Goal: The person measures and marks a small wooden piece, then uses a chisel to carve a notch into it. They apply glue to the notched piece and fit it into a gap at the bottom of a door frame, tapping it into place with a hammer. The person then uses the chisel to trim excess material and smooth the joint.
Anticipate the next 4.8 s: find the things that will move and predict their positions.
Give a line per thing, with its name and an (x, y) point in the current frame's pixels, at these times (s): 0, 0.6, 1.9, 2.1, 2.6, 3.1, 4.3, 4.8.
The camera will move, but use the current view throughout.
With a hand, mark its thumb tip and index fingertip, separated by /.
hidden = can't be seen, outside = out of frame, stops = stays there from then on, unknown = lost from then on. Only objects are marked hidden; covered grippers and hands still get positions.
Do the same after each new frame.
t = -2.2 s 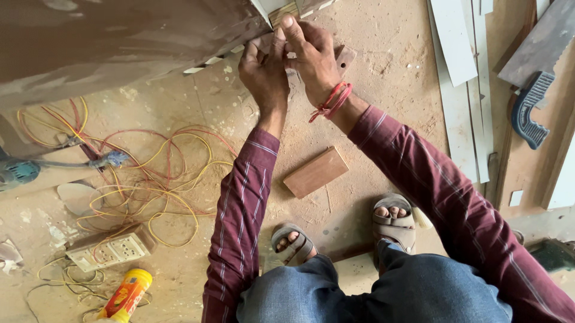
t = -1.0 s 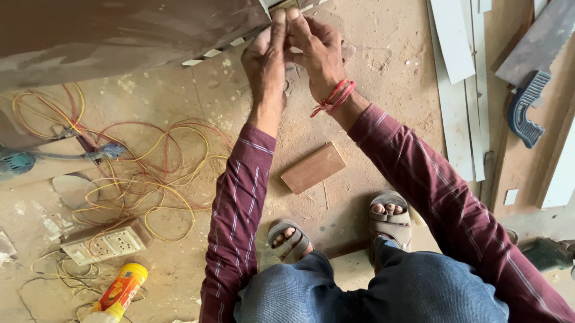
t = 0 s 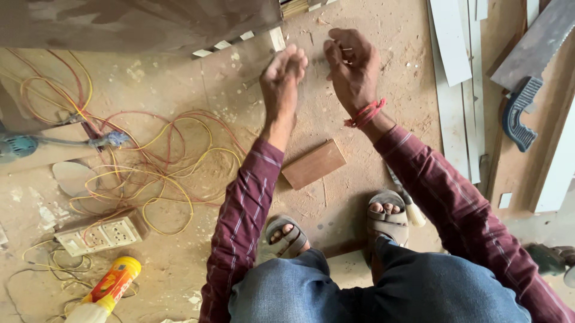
small plywood block: (295, 8) hidden (296, 9) (296, 10) (297, 18) (307, 41) (315, 150) (322, 176)
left hand: (297, 54)/(294, 46) (282, 97)/(287, 91) (274, 111)/(278, 104) (274, 111)/(277, 103) (274, 110)/(277, 104) (273, 111)/(277, 106) (304, 144)/(306, 135) (313, 177)/(310, 175)
right hand: (328, 42)/(325, 35) (302, 12)/(297, 14) (296, 14)/(293, 16) (297, 16)/(296, 15) (300, 21)/(296, 25) (312, 53)/(306, 58) (338, 145)/(328, 150) (331, 164)/(316, 168)

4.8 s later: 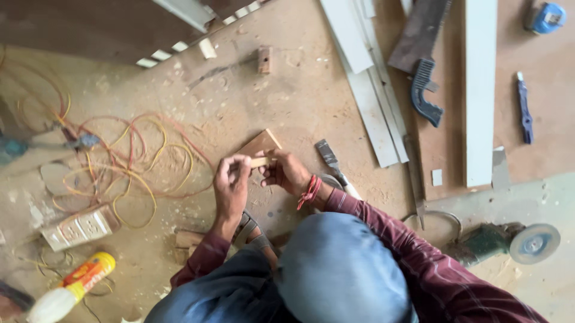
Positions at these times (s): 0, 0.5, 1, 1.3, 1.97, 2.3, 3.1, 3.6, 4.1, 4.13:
small plywood block: (261, 162) (293, 142) (304, 83) (295, 81) (222, 116) (241, 115) (250, 107) stops
dark grey laminate piece: (500, 169) (500, 169) (500, 169) (500, 169) (497, 167) (500, 170) (280, 94) (274, 112) (279, 113) (281, 113)
left hand: (247, 161)/(246, 161) (294, 156)/(281, 152) (303, 95)/(307, 94) (295, 90)/(294, 98) (224, 126)/(224, 121) (244, 122)/(241, 113) (236, 105)/(233, 103) (266, 114)/(269, 103) (274, 112)/(273, 112) (276, 112)/(274, 113)
right hand: (269, 152)/(256, 157) (313, 128)/(299, 127) (318, 207)/(311, 202) (304, 210)/(296, 205) (497, 177)/(531, 173) (497, 181)/(504, 179) (295, 98)/(292, 95) (277, 110)/(275, 100) (279, 109)/(280, 106) (279, 109)/(281, 106)

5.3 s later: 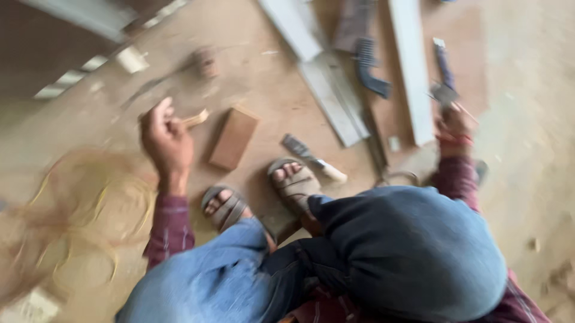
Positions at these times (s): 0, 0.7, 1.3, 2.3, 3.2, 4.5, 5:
small plywood block: (194, 119) (192, 112) (185, 101) (188, 74) (187, 76) (164, 42) (143, 42)
dark grey laminate piece: (444, 94) (352, 77) (159, 86) (132, 78) (116, 81) (95, 43) (98, 45)
left hand: (170, 120)/(168, 98) (200, 126)/(175, 110) (167, 105)/(178, 84) (179, 96)/(175, 74) (145, 110)/(137, 83) (132, 56)/(129, 62) (129, 58)/(125, 62)
right hand: (451, 101)/(451, 99) (373, 70)/(371, 69) (203, 73)/(196, 71) (196, 80)/(193, 77) (193, 93)/(193, 50) (154, 63)/(171, 30) (138, 55)/(152, 26)

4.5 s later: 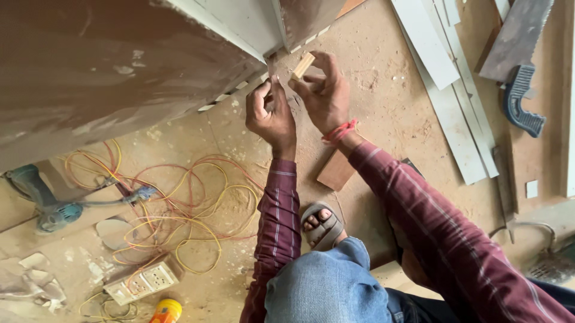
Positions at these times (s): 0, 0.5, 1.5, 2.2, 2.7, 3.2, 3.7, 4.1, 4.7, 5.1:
small plywood block: (303, 66) (283, 65) (279, 61) (280, 61) (278, 63) (278, 60) (276, 56) (278, 56) (270, 51) (270, 51)
left hand: (276, 80)/(272, 85) (272, 81)/(268, 85) (276, 83)/(273, 85) (278, 84)/(275, 80) (279, 77)/(275, 81) (275, 81)/(274, 76) (269, 74)/(268, 73) (269, 67)/(272, 75) (259, 96)/(251, 86) (289, 129)/(281, 119)
right hand: (290, 85)/(310, 55) (276, 77)/(295, 51) (278, 74)/(298, 51) (283, 69)/(296, 59) (283, 67)/(284, 67) (276, 64)/(271, 72) (275, 59)/(272, 71) (278, 58)/(272, 72) (340, 62)/(342, 61) outside

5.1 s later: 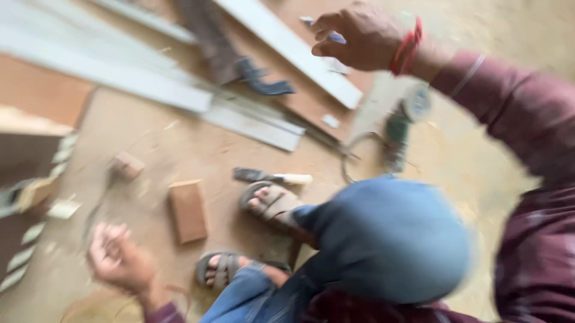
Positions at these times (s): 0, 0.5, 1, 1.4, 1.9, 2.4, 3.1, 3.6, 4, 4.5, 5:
chisel with white handle: (271, 177) (271, 177) (271, 177) (271, 177) (271, 177) (271, 177) (271, 177) (271, 177) (254, 172) (152, 194) (143, 221)
left hand: (115, 230)/(105, 227) (73, 271)/(75, 266) (164, 270)/(152, 267) (219, 259)/(212, 251) (223, 256)/(214, 248) outside (125, 249)/(117, 223) (185, 239)/(183, 206) (64, 309)/(22, 271) (98, 283)/(95, 276) (260, 254)/(263, 256)
right hand: (321, 50)/(322, 32) (363, 103)/(366, 99) (236, 96)/(238, 93) (202, 120)/(196, 107) (197, 116)/(183, 103) (256, 20)/outside (385, 91)/(400, 69) (324, 207)/(325, 198) (281, 182)/(269, 171) (173, 193)/(163, 202) (163, 206)/(164, 221)

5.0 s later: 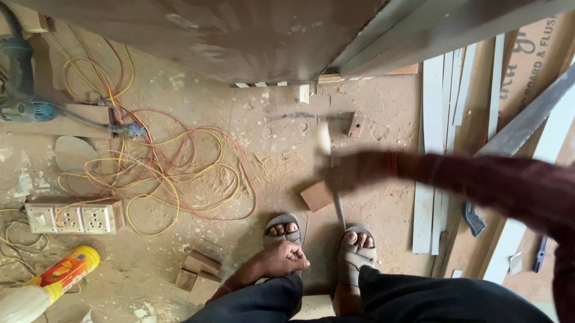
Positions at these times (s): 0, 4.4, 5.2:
chisel with white handle: (332, 175) (328, 187) (327, 155)
right hand: (339, 177)/(327, 184) (327, 164)/(318, 161) (335, 137)/(320, 134)

